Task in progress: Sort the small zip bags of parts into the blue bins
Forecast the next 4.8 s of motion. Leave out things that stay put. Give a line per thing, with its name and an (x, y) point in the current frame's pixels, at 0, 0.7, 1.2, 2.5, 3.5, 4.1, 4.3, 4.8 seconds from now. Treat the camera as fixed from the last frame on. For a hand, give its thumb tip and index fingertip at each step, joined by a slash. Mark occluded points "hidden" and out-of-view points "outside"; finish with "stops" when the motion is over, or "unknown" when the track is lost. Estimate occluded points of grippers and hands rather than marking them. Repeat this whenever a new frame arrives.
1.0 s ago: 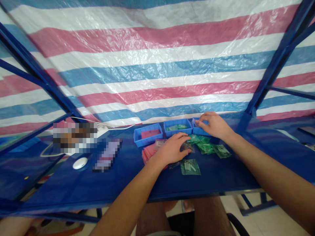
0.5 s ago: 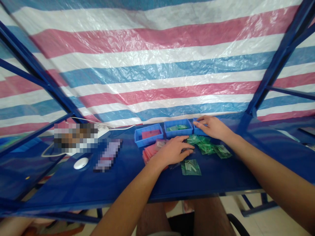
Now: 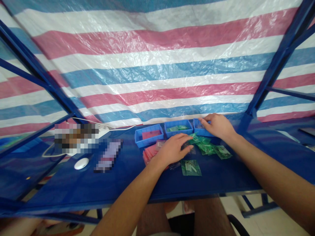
green zip bag of parts: (188, 144) (185, 130) (185, 130) (187, 130) (187, 127) (180, 127) (184, 129) (188, 124)
left hand: (193, 147)/(195, 139) (184, 133)/(180, 127) (184, 134)/(180, 127) (189, 136)/(188, 128) (183, 132)/(180, 125) (180, 130)/(180, 127) (184, 133)/(181, 124) (185, 132)/(183, 128)
right hand: (200, 120)/(204, 125) (187, 135)/(185, 126) (187, 136)/(186, 129) (186, 136)/(186, 127) (188, 128)/(192, 127) (188, 130)/(188, 125) (187, 135)/(185, 130) (190, 127)/(194, 126)

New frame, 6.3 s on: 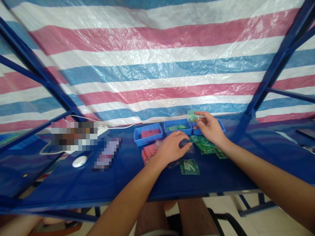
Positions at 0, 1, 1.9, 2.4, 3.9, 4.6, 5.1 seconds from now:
green zip bag of parts: (193, 117) (181, 124) stops
small clear zip bag of parts: (188, 148) (184, 138) (183, 134) (184, 134) (185, 133) (186, 131) (182, 125)
left hand: (190, 142)/(190, 140) (183, 136)/(185, 131) (182, 133)/(180, 126) (182, 138)/(182, 129) (182, 136)/(181, 128) (190, 136)/(189, 128) (182, 130)/(181, 127)
right hand: (196, 119)/(195, 114) (188, 128)/(185, 127) (186, 134)/(184, 131) (186, 140)/(182, 135) (184, 136)/(185, 133) (185, 132)/(187, 128) (186, 130)/(186, 126)

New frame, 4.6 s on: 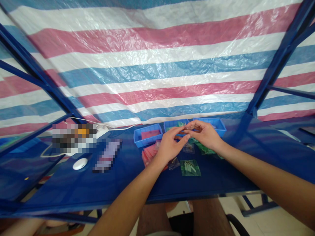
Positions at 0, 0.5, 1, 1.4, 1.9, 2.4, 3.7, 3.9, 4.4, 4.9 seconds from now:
small clear zip bag of parts: (186, 132) (181, 126) (184, 130) (183, 131) (186, 131) (182, 128) (187, 133) stops
left hand: (190, 136)/(189, 128) (182, 130)/(181, 127) (187, 133)/(187, 131) (185, 133)/(184, 132) (184, 132)/(182, 132) (181, 130)/(181, 128) (186, 134)/(185, 131) (184, 134)/(183, 129) (179, 132)/(183, 131) (187, 134)/(183, 130)
right hand: (186, 132)/(187, 129) (186, 130)/(186, 126) (185, 134)/(186, 129) (186, 134)/(184, 130) (187, 129)/(191, 128) (186, 130)/(187, 127) (187, 136)/(191, 133) (186, 135)/(189, 132) (187, 131)/(186, 130) (188, 131)/(184, 131)

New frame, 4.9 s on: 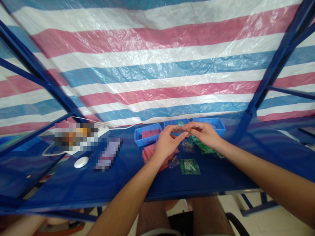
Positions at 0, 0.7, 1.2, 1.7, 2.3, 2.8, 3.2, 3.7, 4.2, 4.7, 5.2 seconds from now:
small clear zip bag of parts: (186, 131) (184, 133) (198, 123) (200, 122) hidden hidden hidden hidden hidden hidden hidden
pink zip bag of parts: hidden hidden (171, 147) (171, 147) (171, 147) (173, 145) (178, 140) (180, 134) stops
left hand: (186, 134)/(183, 130) (183, 132)/(182, 130) (177, 133)/(179, 133) (165, 140)/(166, 139) (168, 148)/(172, 147) (172, 145)/(177, 143) (176, 133)/(180, 133) (179, 133)/(178, 125) (177, 134)/(176, 126) (178, 135)/(178, 129) (176, 133)/(175, 126)
right hand: (188, 130)/(184, 130) (186, 133)/(184, 129) (202, 121)/(198, 120) (196, 122)/(196, 123) (184, 137)/(181, 137) (182, 142)/(177, 142) (184, 132)/(180, 128) (185, 132)/(184, 128) (185, 133)/(185, 132) stops

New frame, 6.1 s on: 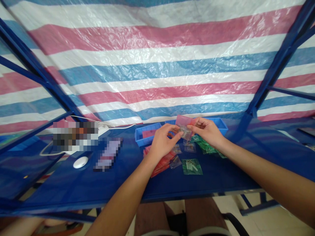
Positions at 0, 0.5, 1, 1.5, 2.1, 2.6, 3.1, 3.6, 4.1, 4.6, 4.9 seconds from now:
left hand: (183, 133)/(182, 131) (184, 135)/(183, 135) (180, 129)/(181, 134) (179, 131)/(177, 127) (183, 133)/(184, 130) (181, 130)/(182, 130) (187, 135)/(187, 130) (178, 128)/(179, 128) (180, 131)/(180, 125) (178, 129)/(180, 127) (179, 128)/(180, 127)
right hand: (189, 128)/(190, 127) (189, 130)/(183, 129) (188, 128)/(189, 121) (188, 130)/(188, 128) (189, 131)/(184, 128) (188, 133)/(188, 131) (188, 130)/(188, 128) (190, 126)/(189, 122) (189, 126)/(192, 126) (190, 126)/(187, 127) (188, 129)/(184, 128)

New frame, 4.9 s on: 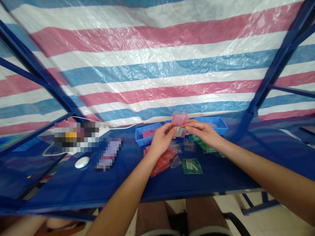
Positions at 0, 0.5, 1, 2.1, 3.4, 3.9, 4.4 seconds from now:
pink zip bag of parts: (180, 125) (161, 117) (147, 121) (150, 128) (156, 130) stops
green zip bag of white parts: (192, 166) (192, 166) (192, 166) (192, 166) (192, 166) (192, 166) (188, 156)
left hand: (178, 128)/(180, 127) (159, 120)/(157, 117) (145, 121)/(137, 114) (147, 127)/(147, 121) (163, 134)/(160, 134) (165, 136)/(161, 133) (165, 132)/(159, 133)
right hand: (188, 129)/(183, 128) (189, 127)/(183, 127) (189, 126)/(185, 127) (186, 131)/(183, 131) (185, 134)/(182, 134) (189, 162)/(178, 145) (184, 152)/(180, 148)

